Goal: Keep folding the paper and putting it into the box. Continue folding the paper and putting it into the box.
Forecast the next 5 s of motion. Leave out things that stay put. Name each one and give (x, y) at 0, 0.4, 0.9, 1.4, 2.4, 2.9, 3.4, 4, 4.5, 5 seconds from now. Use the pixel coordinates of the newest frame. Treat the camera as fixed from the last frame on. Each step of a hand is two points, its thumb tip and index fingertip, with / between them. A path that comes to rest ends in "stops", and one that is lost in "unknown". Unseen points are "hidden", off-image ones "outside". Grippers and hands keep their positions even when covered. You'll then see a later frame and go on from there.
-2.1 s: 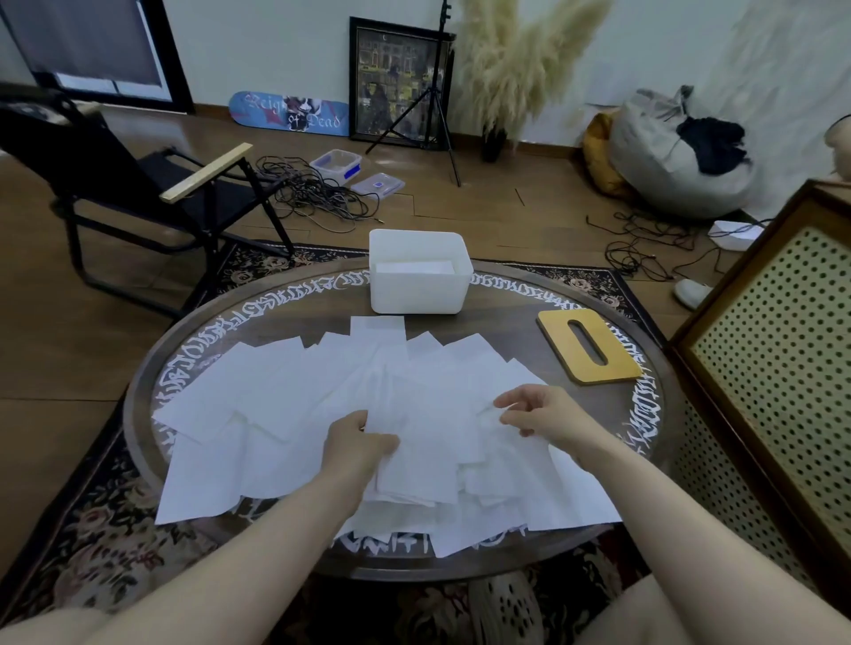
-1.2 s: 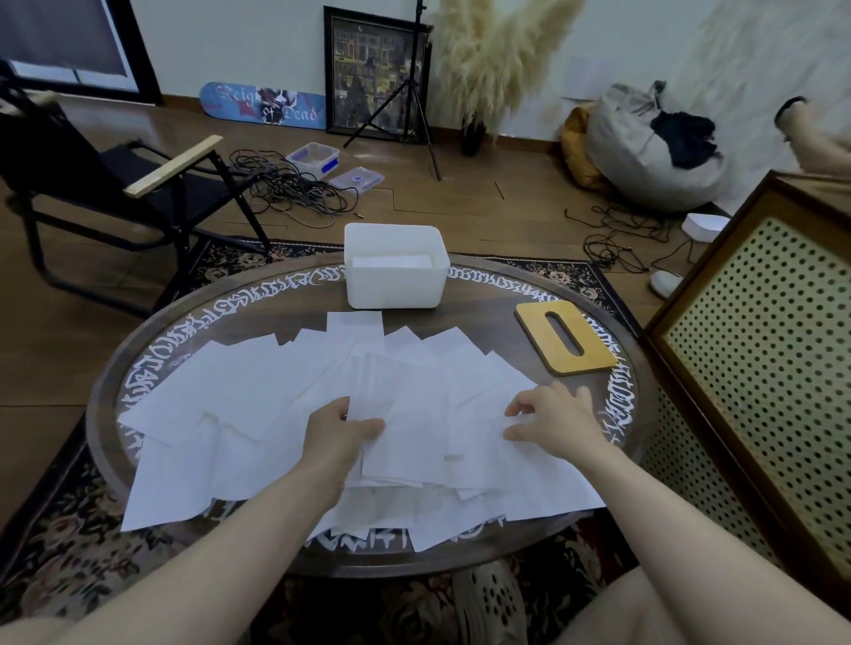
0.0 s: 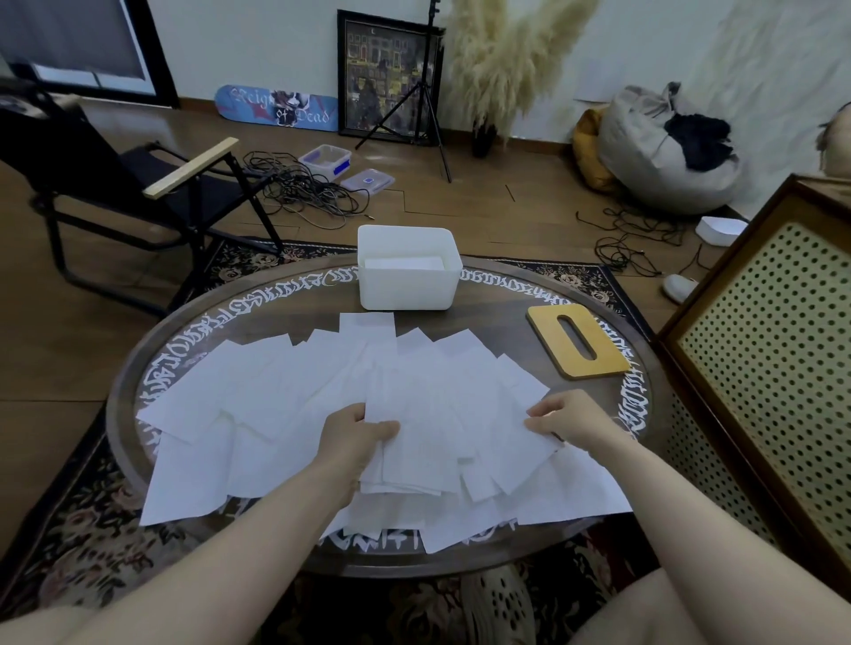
stack of white paper tissues: (410, 428) (405, 421) (405, 421) (412, 398) (419, 371) (417, 400) stops
white paper tissue: (508, 432) (471, 385) (432, 415) hidden hidden hidden hidden hidden hidden hidden
left hand: (397, 422)/(393, 411) (391, 422)/(391, 407) (384, 415)/(387, 404) (390, 411)/(401, 381) (386, 386)/(382, 360) (386, 405)/(381, 375) (395, 409)/(399, 389) (387, 364)/(396, 371) (398, 400)/(389, 388) (402, 402)/(393, 385)
right hand: (526, 425)/(528, 422) (498, 395)/(499, 393) (459, 433)/(459, 426) (451, 411)/(475, 357) (440, 391)/(446, 374) (446, 407)/(449, 384) (440, 406)/(449, 380) (445, 402)/(447, 382) (451, 369)/(449, 384) (468, 360)/(452, 380)

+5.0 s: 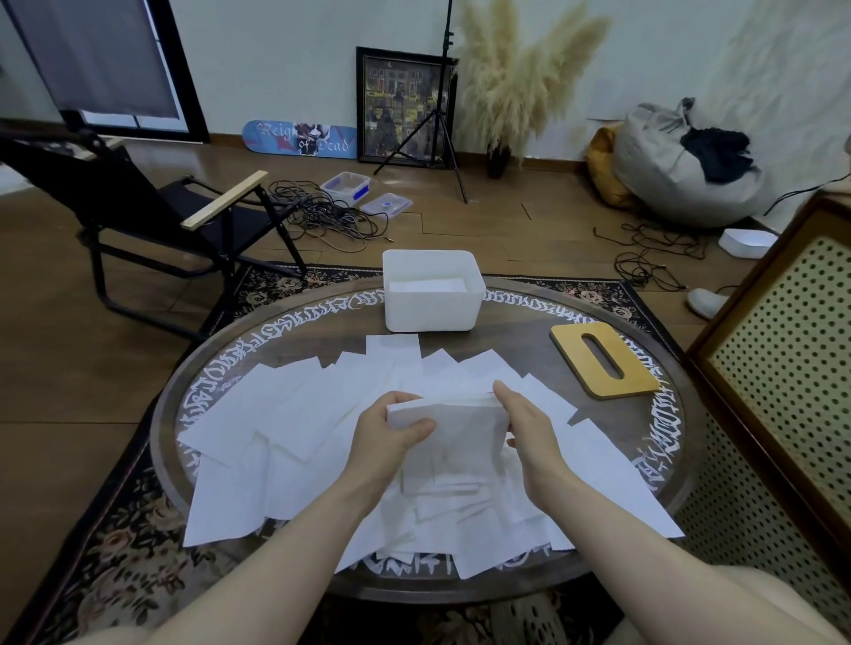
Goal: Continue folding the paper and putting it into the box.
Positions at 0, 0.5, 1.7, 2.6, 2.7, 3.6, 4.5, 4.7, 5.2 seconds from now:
stack of white paper tissues: (449, 428) (447, 424) (454, 438) (451, 397) (451, 383) (433, 254) (432, 283) stops
left hand: (431, 424)/(422, 407) (419, 417)/(416, 410) (424, 440)/(425, 417) (404, 399)/(401, 393) (405, 386)/(401, 375) (391, 253)/(392, 244) (391, 267)/(395, 261) (392, 265)/(396, 259) (409, 277)/(414, 267)
right hand: (496, 382)/(481, 402) (485, 388)/(480, 411) (474, 448)/(470, 431) (488, 405)/(488, 403) (493, 387)/(495, 381) (470, 258)/(470, 260) (473, 272)/(465, 269) (474, 274)/(461, 273) (466, 279)/(462, 271)

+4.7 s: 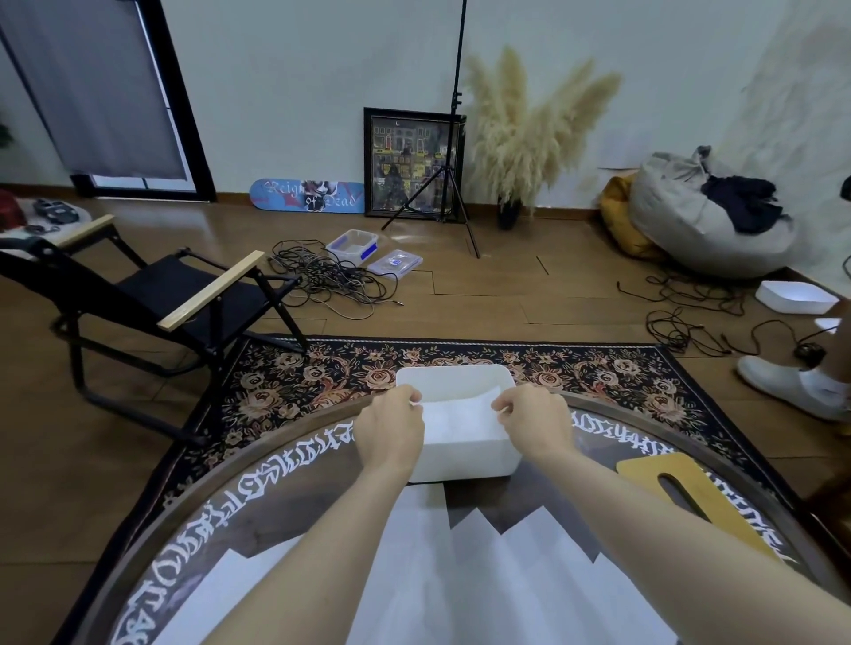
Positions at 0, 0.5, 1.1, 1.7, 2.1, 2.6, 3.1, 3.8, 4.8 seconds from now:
left hand: (408, 399)/(413, 385) (433, 426)/(438, 406) (398, 637)/(402, 569) outside outside outside outside outside outside
right hand: (515, 404)/(496, 397) (509, 422)/(501, 405) (504, 639)/(495, 568) outside outside outside outside outside outside

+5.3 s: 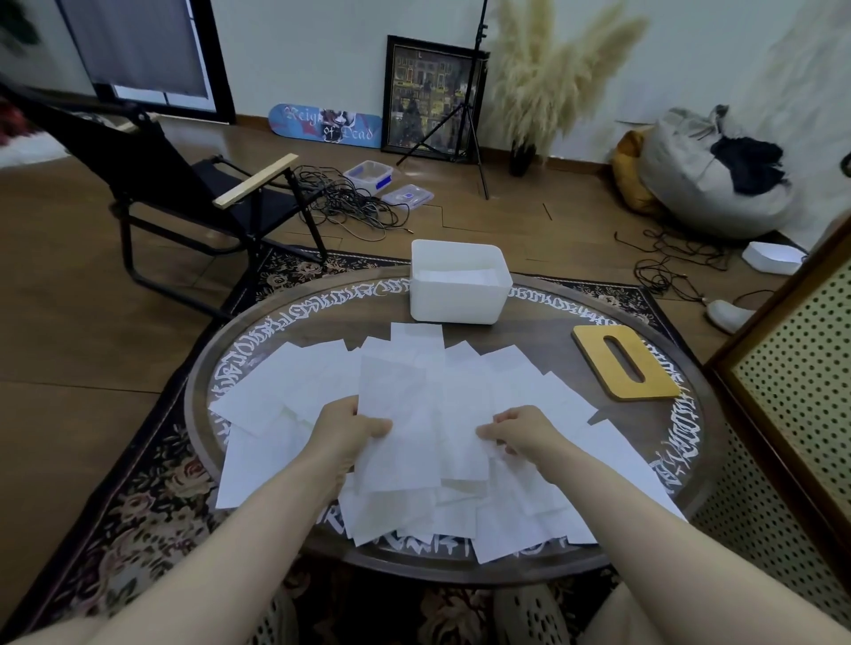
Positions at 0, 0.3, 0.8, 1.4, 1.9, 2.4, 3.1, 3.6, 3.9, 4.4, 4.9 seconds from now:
stack of white paper tissues: (399, 423) (403, 423) (420, 421) (428, 422) (435, 412) (453, 416) (462, 417) (426, 408) (422, 408) (425, 410) (442, 411)
white paper tissue: hidden hidden (498, 449) (499, 441) (509, 385) (465, 414) hidden hidden hidden hidden hidden
white paper tissue: hidden hidden hidden hidden hidden hidden hidden (504, 430) (498, 430) (507, 390) (469, 403)
left hand: (387, 425)/(392, 411) (390, 424)/(396, 412) (409, 422)/(415, 411) (416, 419)/(421, 408) (417, 412)/(425, 396) (432, 392)/(450, 391) (446, 408)/(453, 389) (410, 411)/(412, 391) (404, 411)/(409, 394) (405, 411)/(412, 397) (439, 401)/(448, 392)
right hand: (481, 434)/(495, 435) (493, 422)/(497, 425) (531, 437)/(537, 425) (526, 431)/(537, 432) (534, 389)/(540, 389) (493, 404)/(497, 408) (481, 423)/(495, 429) (512, 440)/(537, 427) (510, 440)/(526, 430) (536, 399)/(533, 401) (498, 407)/(501, 407)

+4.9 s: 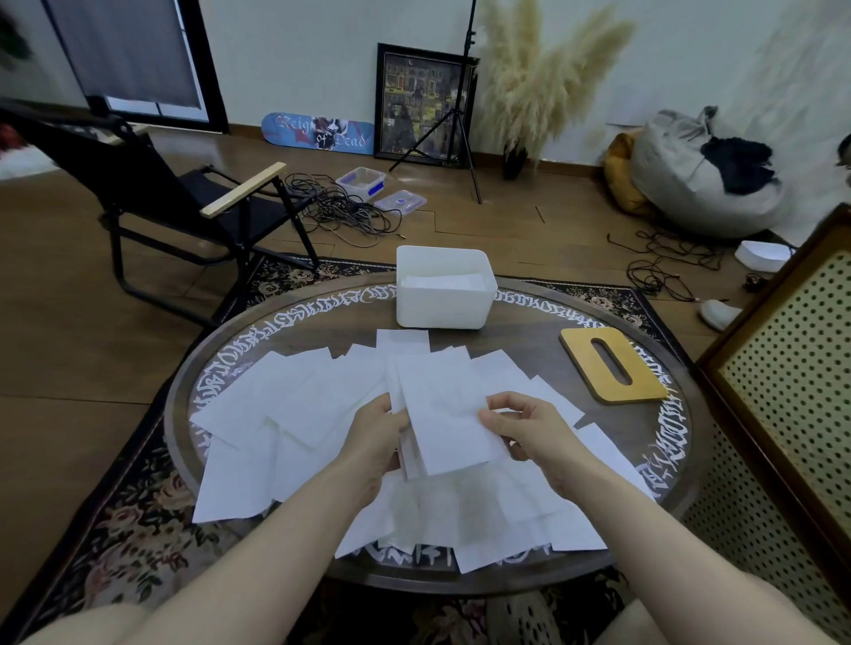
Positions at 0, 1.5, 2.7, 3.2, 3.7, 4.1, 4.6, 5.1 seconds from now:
stack of white paper tissues: (423, 419) (435, 417) (447, 423) (450, 423) (451, 423) (450, 422) (442, 415) (435, 402)
white paper tissue: hidden (603, 488) (605, 489) (605, 481) (642, 432) (628, 349) (551, 328) (511, 344)
left hand: (420, 409)/(428, 399) (410, 411)/(410, 389) (422, 415)/(424, 394) (423, 415)/(425, 393) (424, 415)/(424, 395) (423, 416)/(426, 396) (420, 413)/(423, 393) (413, 399)/(414, 383)
right hand: (478, 413)/(481, 413) (591, 449)/(595, 436) (608, 457)/(616, 449) (614, 465)/(619, 464) (655, 382)/(656, 385) (657, 330)/(658, 331) (583, 319)/(585, 318) (523, 355)/(525, 353)

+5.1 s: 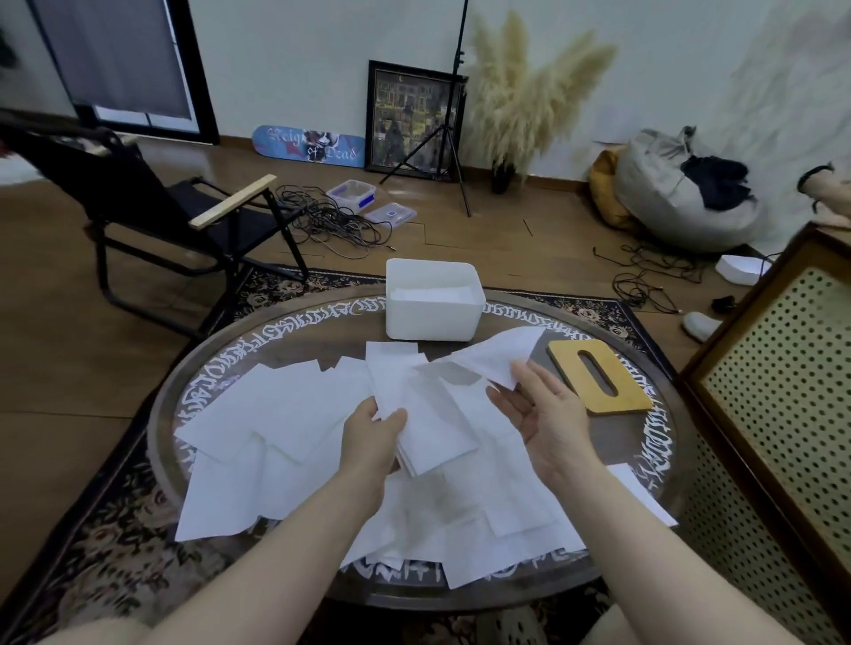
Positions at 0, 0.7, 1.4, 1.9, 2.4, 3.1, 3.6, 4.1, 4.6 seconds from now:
stack of white paper tissues: (423, 415) (391, 390) (402, 410) (437, 421) (439, 453) (431, 439) (427, 436) (432, 434) (437, 438)
white paper tissue: (497, 356) (447, 419) (467, 412) hidden hidden hidden hidden hidden hidden
left hand: (401, 412)/(402, 395) (392, 400)/(378, 378) (390, 404)/(396, 390) (421, 403)/(423, 399) (421, 454)/(432, 453) (402, 457)/(404, 424) (401, 450)/(400, 417) (405, 420)/(400, 393) (386, 436)/(423, 410)
right hand: (510, 368)/(511, 366) (440, 423)/(437, 411) (484, 406)/(489, 408) (459, 412)/(463, 412) (450, 454)/(448, 418) (455, 451)/(461, 434) (451, 448)/(458, 434) (454, 442)/(460, 439) (452, 442)/(452, 436)

